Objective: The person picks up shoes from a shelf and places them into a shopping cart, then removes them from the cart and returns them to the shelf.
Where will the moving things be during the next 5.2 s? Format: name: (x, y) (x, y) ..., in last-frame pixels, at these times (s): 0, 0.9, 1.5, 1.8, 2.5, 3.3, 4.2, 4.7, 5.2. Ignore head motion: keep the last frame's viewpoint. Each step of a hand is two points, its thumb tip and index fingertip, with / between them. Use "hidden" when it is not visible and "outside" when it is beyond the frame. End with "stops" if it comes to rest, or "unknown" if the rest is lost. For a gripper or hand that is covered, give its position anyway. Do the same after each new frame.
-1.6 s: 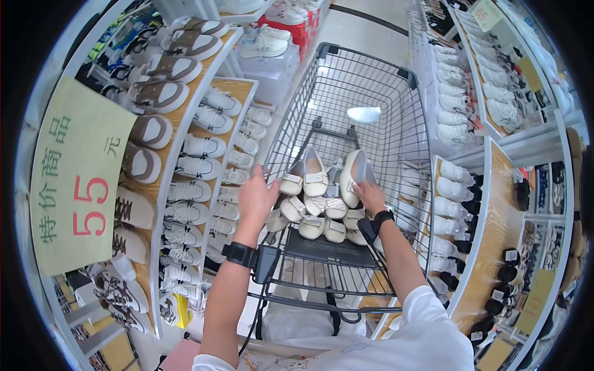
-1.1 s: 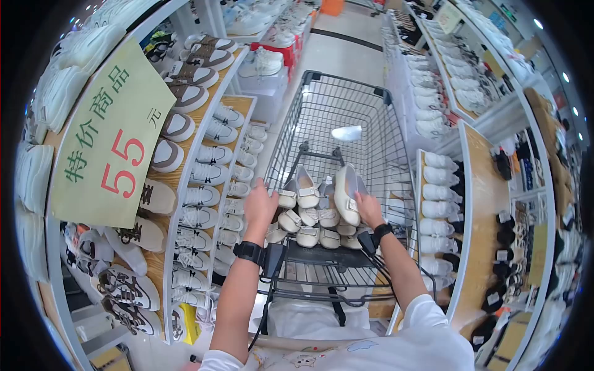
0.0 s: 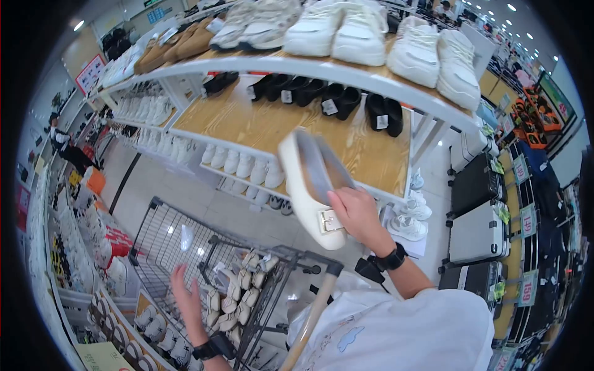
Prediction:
gray wire shopping cart: (218, 278) (218, 278) (218, 278) (218, 278) (218, 278) (191, 279) (229, 184) stops
pair of cream flats with gold-trimmed bows: (316, 188) (389, 176) (382, 183) (386, 175) (384, 162) stops
pair of beige flats with bows: (214, 290) (214, 290) (214, 290) (214, 290) (214, 290) (221, 295) (185, 245) (328, 152) (331, 166)
left hand: (197, 282)/(185, 268) (380, 195)/(381, 175) (377, 184)/(377, 162) (379, 179)/(380, 158) (209, 300)/(201, 294) (208, 299)/(204, 301) (181, 249)/(177, 256) (338, 162)/(326, 157) (340, 156)/(334, 140)
right hand: (328, 198)/(334, 206) (394, 191)/(398, 182) (388, 182)/(390, 174) (391, 177)/(393, 167) (300, 247)/(287, 234) (288, 253)/(267, 247) (270, 270)/(256, 247) (331, 179)/(337, 143) (343, 169)/(344, 145)

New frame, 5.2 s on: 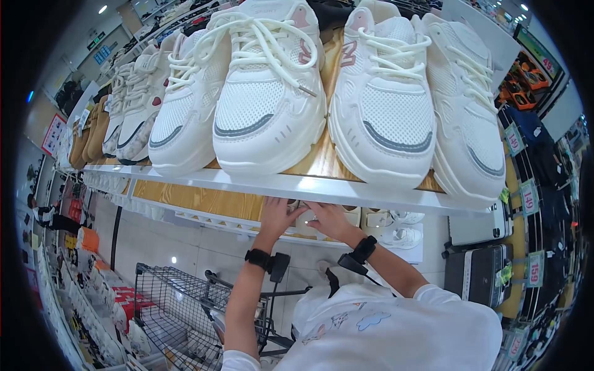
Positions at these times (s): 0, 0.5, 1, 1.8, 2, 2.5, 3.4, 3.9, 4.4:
gray wire shopping cart: (190, 315) (190, 315) (190, 315) (173, 356) (167, 357) (165, 350) (147, 340) (140, 341) (135, 337)
pair of beige flats with bows: (299, 211) (299, 216) (285, 211) stops
pair of cream flats with textured toes: (231, 330) (231, 330) (231, 330) (231, 330) (226, 331) (218, 331) (158, 306) (127, 300) (122, 281)
left hand: (304, 211)/(292, 192) (293, 221)/(280, 201) (232, 243)/(219, 222) (218, 360)/(215, 357) (225, 342)/(222, 341) (214, 333)/(215, 333) (155, 312)/(158, 315) (126, 310)/(128, 310) (121, 296)/(124, 295)
right hand: (310, 225)/(305, 198) (312, 225)/(311, 205) (293, 264)/(279, 251) (264, 344)/(250, 348) (260, 342)/(244, 348) (248, 334)/(234, 327) (201, 305)/(187, 301) (179, 299)/(167, 294) (174, 300)/(167, 290)

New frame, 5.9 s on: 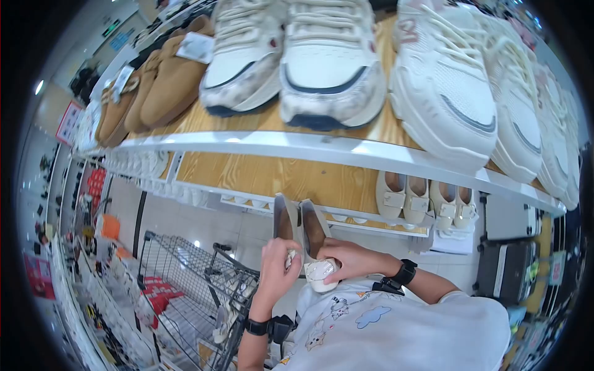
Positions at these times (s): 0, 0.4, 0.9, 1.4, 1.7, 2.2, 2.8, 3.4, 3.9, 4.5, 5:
gray wire shopping cart: (195, 297) (195, 297) (195, 297) (195, 297) (195, 297) (195, 297) (195, 297) (179, 326) (184, 308) (183, 300) (184, 296)
pair of cream flats with textured toes: (303, 241) (329, 206) (347, 196) (348, 197) (349, 197) (343, 173) stops
pair of cream buckle flats with tags: (292, 309) (292, 309) (292, 309) (292, 309) (292, 309) (292, 309) (292, 309) (292, 309) (232, 277) (233, 278) (185, 289)
left hand: (296, 257)/(297, 249) (322, 212)/(324, 207) (341, 195)/(338, 176) (339, 202)/(333, 177) (340, 201)/(333, 179) (288, 209)/(280, 181) (244, 341)/(229, 336) (234, 340)/(225, 328) (232, 286)/(228, 283) (223, 278)/(227, 280) (185, 297)/(184, 300)
right hand: (327, 282)/(323, 263) (349, 239)/(350, 217) (364, 205)/(365, 183) (363, 202)/(365, 182) (364, 202)/(364, 183) (329, 240)/(321, 223) (261, 344)/(244, 335) (256, 332)/(262, 322) (258, 320)/(272, 319) (256, 332)/(267, 322) (247, 342)/(257, 321)

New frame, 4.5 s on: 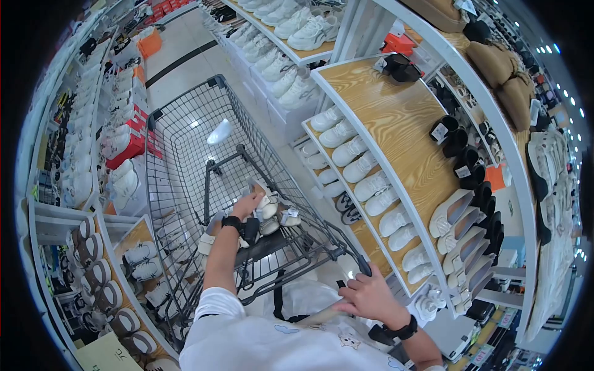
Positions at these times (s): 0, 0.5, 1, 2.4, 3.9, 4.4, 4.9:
gray wire shopping cart: (227, 190) (220, 183) (210, 137) (210, 137) (210, 137) (187, 148) (187, 144)
pair of cream buckle flats with tags: (263, 199) (253, 183) (411, 163) (432, 180) stops
pair of cream flats with square buckles: (209, 257) (209, 257) (209, 257) (209, 257) (209, 257) (209, 257) (184, 189)
left hand: (262, 194)/(257, 197) (248, 193)/(238, 195) (399, 184)/(391, 177) (407, 190)/(425, 171) (276, 118)/(284, 101) (185, 189)/(184, 182) (193, 202)/(189, 195)
right hand: (336, 301)/(352, 296) (320, 309)/(339, 288) (404, 221)/(418, 203) (422, 201)/(438, 191) (312, 207)/(316, 180) (286, 203)/(294, 205) (308, 203)/(314, 208)

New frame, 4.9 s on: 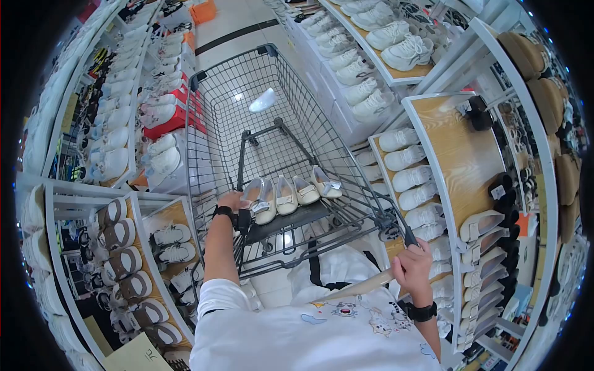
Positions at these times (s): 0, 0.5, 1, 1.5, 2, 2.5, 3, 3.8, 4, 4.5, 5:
gray wire shopping cart: (271, 162) (271, 162) (273, 163) (274, 164) (266, 164) (259, 134) stops
pair of cream flats with square buckles: (247, 197) (249, 196) (254, 191) (257, 191) (263, 167) (351, 156) (472, 211) (465, 220) (465, 217) (463, 224) (460, 233)
left hand: (247, 204)/(242, 193) (248, 196)/(240, 194) (255, 197)/(247, 187) (254, 191)/(251, 189) (253, 173)/(251, 168) (317, 218)/(313, 173) (400, 301)/(424, 257) (402, 289)/(423, 245) (401, 284)/(419, 240) (391, 284)/(419, 258) (424, 245)/(447, 203)
right hand: (395, 259)/(399, 265) (401, 250)/(403, 255) (403, 244)/(406, 249) (403, 243)/(406, 249) (404, 242)/(406, 251) (394, 258)/(397, 260) (407, 301)/(415, 300) (417, 291)/(413, 292) (415, 288)/(421, 283) (403, 287)/(420, 270) (453, 259)/(452, 257)

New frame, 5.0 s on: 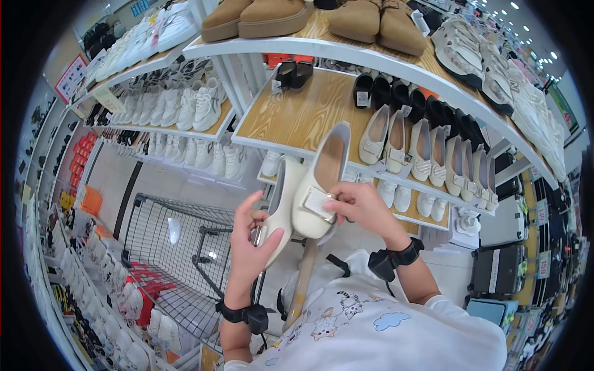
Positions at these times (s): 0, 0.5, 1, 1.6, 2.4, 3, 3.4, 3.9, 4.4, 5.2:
gray wire shopping cart: (190, 269) (190, 269) (190, 269) (190, 269) (190, 269) (201, 259) (198, 259) (198, 253) (190, 255) (190, 201)
pair of cream flats with square buckles: (304, 190) (322, 125) (333, 135) (333, 137) (335, 127) stops
pair of cream flats with bow buckles: (233, 278) (233, 278) (233, 278) (233, 278) (233, 278) (233, 278) (236, 278) (233, 273) (188, 186) (294, 120)
left hand: (281, 233)/(258, 195) (303, 156)/(311, 142) (326, 151)/(331, 126) (322, 153)/(326, 131) (293, 155)/(292, 133) (221, 277)/(214, 272) (230, 279)/(224, 274) (234, 271)/(233, 277) (214, 225)/(194, 210) (294, 139)/(292, 124)
right hand: (326, 208)/(331, 205) (347, 148)/(353, 149) (348, 148)/(352, 144) (339, 150)/(348, 134) (318, 166)/(325, 145) (287, 212)/(279, 210) (300, 217)/(287, 218) (303, 222)/(295, 224) (292, 226)/(286, 223) (350, 187)/(348, 176)

